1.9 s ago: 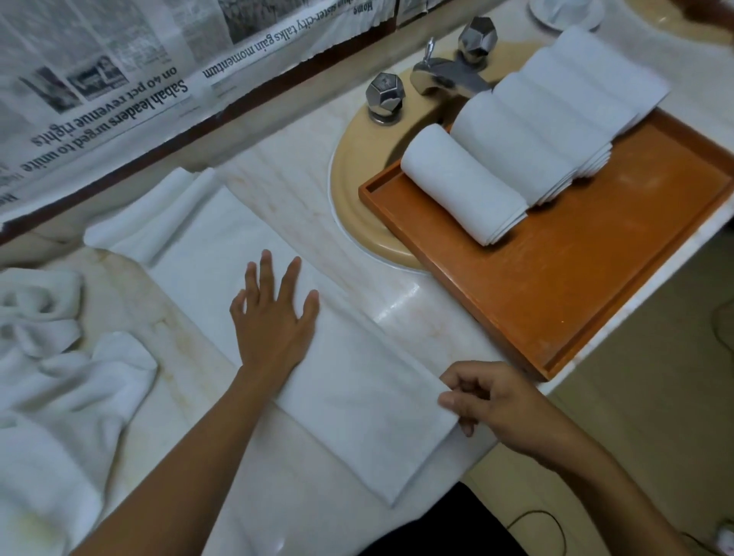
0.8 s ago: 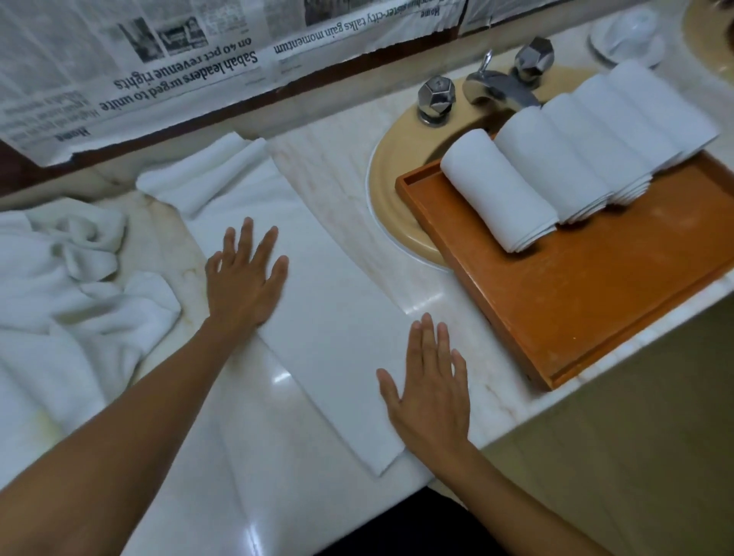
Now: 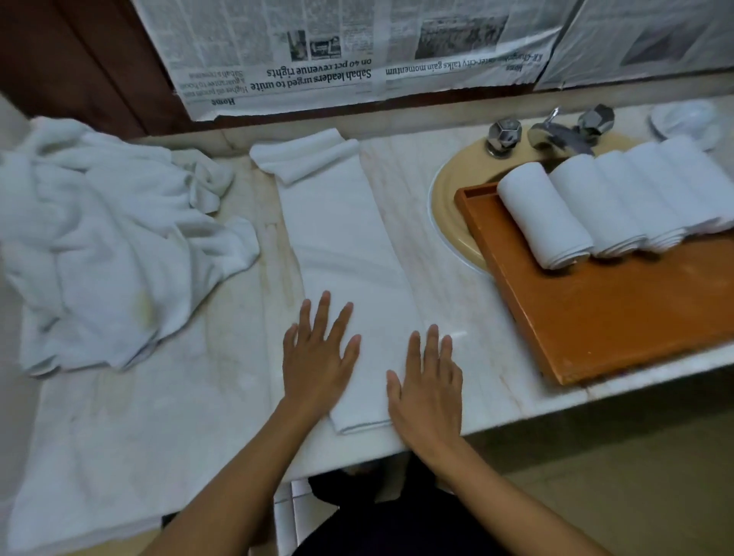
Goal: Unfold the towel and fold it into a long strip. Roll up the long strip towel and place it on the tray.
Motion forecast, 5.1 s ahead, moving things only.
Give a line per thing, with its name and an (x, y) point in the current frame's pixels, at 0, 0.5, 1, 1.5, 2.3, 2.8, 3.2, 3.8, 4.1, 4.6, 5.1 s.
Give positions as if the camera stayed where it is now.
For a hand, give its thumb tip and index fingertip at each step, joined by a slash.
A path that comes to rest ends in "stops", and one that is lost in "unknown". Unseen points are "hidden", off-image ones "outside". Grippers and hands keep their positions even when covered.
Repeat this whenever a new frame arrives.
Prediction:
white towel: (347, 273) (357, 289) (360, 292) (359, 290) (348, 290) (348, 291) (347, 292) (349, 293) (348, 294) stops
left hand: (354, 338)/(343, 304) (328, 418)/(307, 390) (361, 418)/(331, 398) (365, 456)/(360, 421) (335, 440)/(327, 439) (323, 419)/(317, 418) (314, 434)/(317, 430) (327, 445)/(326, 428) (323, 437)/(324, 424) (320, 410)/(316, 408) (309, 403)/(312, 401)
right hand: (393, 369)/(419, 331) (394, 384)/(405, 344) (393, 413)/(380, 388) (386, 418)/(378, 398) (418, 424)/(407, 415) (416, 394)/(412, 401) (423, 413)/(411, 412) (426, 421)/(414, 405) (427, 408)/(411, 401) (412, 394)/(405, 392) (413, 393)/(415, 388)

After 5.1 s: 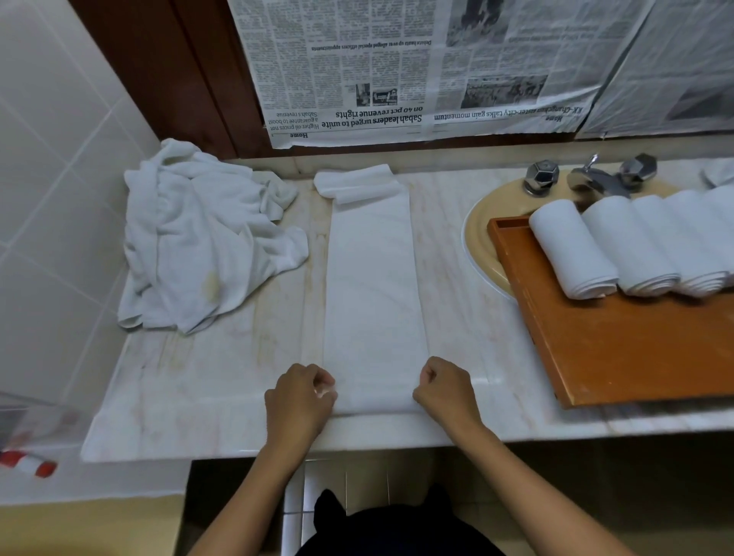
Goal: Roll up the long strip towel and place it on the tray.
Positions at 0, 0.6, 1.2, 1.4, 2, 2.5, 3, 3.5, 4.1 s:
left hand: (329, 386)/(332, 382) (335, 417)/(339, 401) (337, 394)/(334, 384) (332, 386)/(320, 368) (339, 416)/(340, 400) (344, 415)/(337, 397) (343, 386)/(330, 383) (330, 383)/(338, 386) (343, 393)/(345, 380)
right hand: (425, 395)/(426, 389) (426, 417)/(416, 402) (424, 402)/(416, 393) (420, 385)/(423, 376) (427, 401)/(420, 398) (432, 415)/(424, 400) (424, 394)/(431, 384) (426, 380)/(424, 373) (422, 391)/(419, 371)

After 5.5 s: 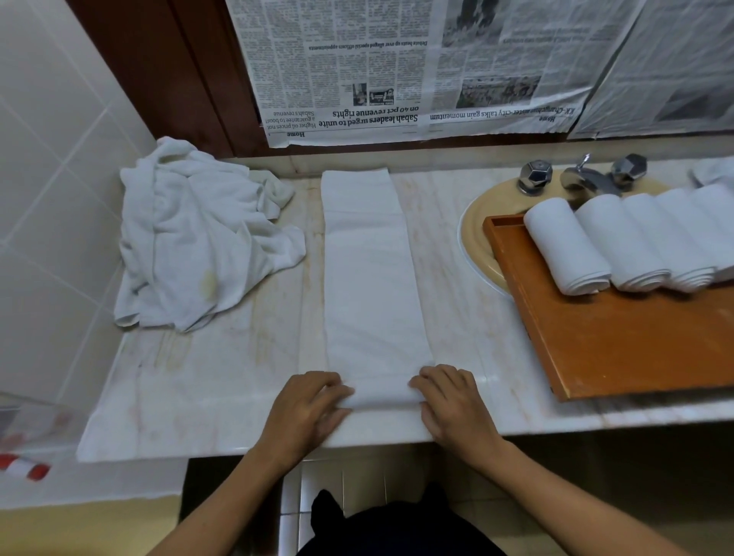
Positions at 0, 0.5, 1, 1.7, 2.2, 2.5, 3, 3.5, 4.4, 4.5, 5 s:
white towel: (370, 296) (375, 303) (374, 301) (376, 311) (377, 308) (376, 307) (377, 316) (376, 314) (378, 328) stops
left hand: (348, 404)/(347, 387) (346, 387)/(351, 376) (344, 409)/(348, 384) (346, 392)/(350, 388) (341, 402)/(340, 391) (341, 395)/(338, 371) (347, 395)/(347, 383) (345, 388)/(351, 380) (344, 389)/(351, 372) (347, 388)/(351, 373) (347, 410)/(349, 371)
right hand: (427, 400)/(414, 382) (427, 375)/(416, 372) (425, 409)/(420, 379) (416, 393)/(417, 382) (426, 401)/(423, 389) (417, 402)/(418, 370) (417, 395)/(418, 373) (420, 382)/(413, 379) (412, 382)/(407, 369) (415, 381)/(410, 370) (419, 407)/(417, 373)

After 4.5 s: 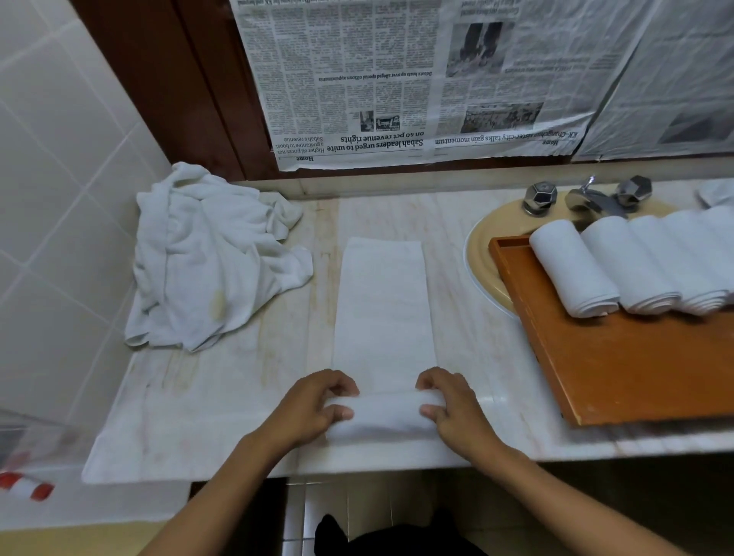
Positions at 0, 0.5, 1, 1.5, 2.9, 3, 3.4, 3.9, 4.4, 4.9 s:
white towel: (384, 350) (383, 351) (392, 364) (394, 364) (403, 374) (403, 375) (403, 378) (404, 389) (406, 388) (403, 403)
left hand: (352, 411)/(357, 396) (352, 434)/(354, 394) (358, 426)/(363, 398) (359, 393)/(348, 387) (363, 402)/(359, 393) (365, 405)/(366, 399) (374, 430)/(366, 400) (377, 391)/(373, 381) (381, 424)/(376, 392) (395, 418)/(391, 404)
right hand: (422, 405)/(416, 394) (425, 432)/(423, 397) (425, 438)/(427, 402) (432, 427)/(426, 406) (427, 425)/(420, 398) (430, 425)/(424, 401) (425, 450)/(432, 399) (420, 435)/(425, 406) (428, 441)/(435, 397) (433, 456)/(433, 403)

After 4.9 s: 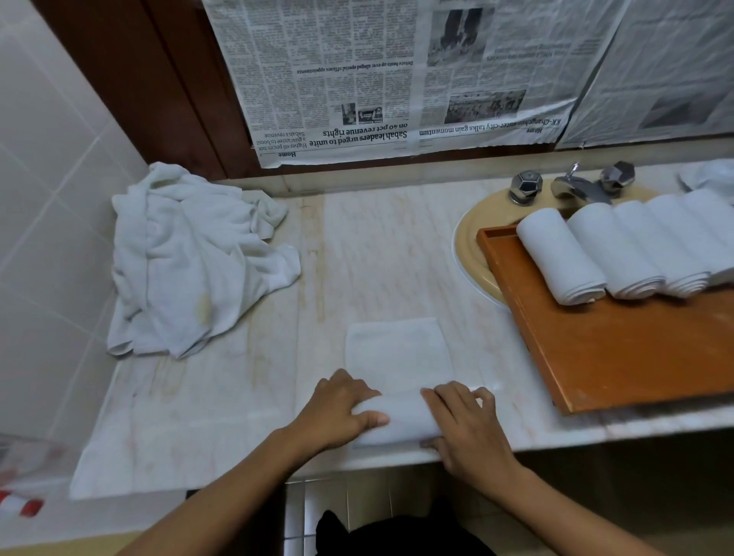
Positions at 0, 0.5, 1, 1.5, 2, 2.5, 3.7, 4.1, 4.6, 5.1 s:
white towel: (397, 399) (399, 389) (403, 392) (404, 404) (403, 394) (395, 375) (460, 279) (521, 262) (526, 264) (527, 258)
left hand: (388, 415)/(385, 401) (390, 430)/(389, 394) (395, 420)/(387, 386) (391, 414)/(384, 385) (390, 433)/(386, 376) (400, 396)/(386, 338) (479, 288)/(457, 282) (559, 235)/(539, 254) (559, 232)/(514, 238) (550, 229)/(516, 227)
right hand: (429, 450)/(426, 398) (412, 413)/(412, 359) (432, 438)/(422, 384) (417, 388)/(412, 366) (416, 429)/(418, 380) (405, 379)/(403, 348) (449, 305)/(477, 294) (557, 261)/(561, 256) (585, 266)/(577, 267) (581, 264)/(564, 254)

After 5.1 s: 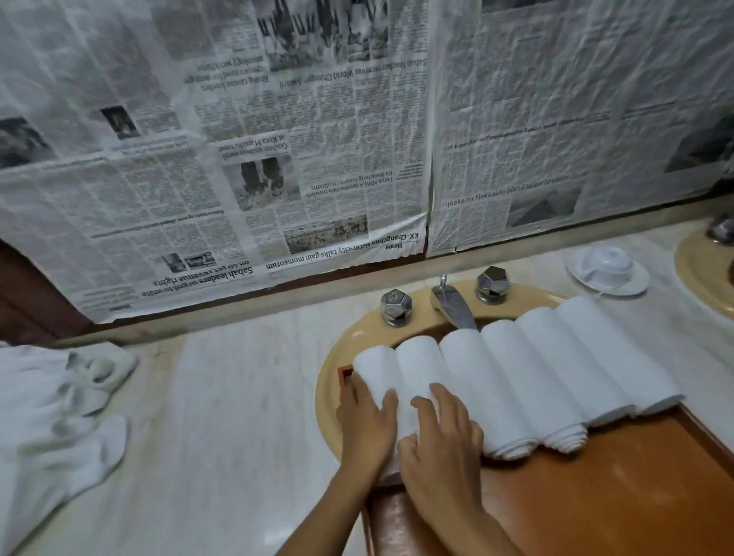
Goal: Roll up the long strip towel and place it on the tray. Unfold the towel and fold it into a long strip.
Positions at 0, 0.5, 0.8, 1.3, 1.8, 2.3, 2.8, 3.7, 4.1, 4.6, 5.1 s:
white towel with yellow stain: (48, 436) (48, 436) (48, 436) (48, 436) (23, 479) outside outside (152, 535) outside outside (169, 459)
left hand: (390, 383)/(365, 372) (301, 452)/(316, 448) (154, 534)/(166, 529) outside outside outside outside (2, 471)/outside (53, 549)/outside outside outside
right hand: (414, 442)/(407, 416) (367, 437)/(372, 384) (242, 516)/(252, 479) outside/(8, 532) outside outside outside (130, 482)/(137, 479) outside/(59, 548) (4, 536)/outside (231, 396)/(238, 409)

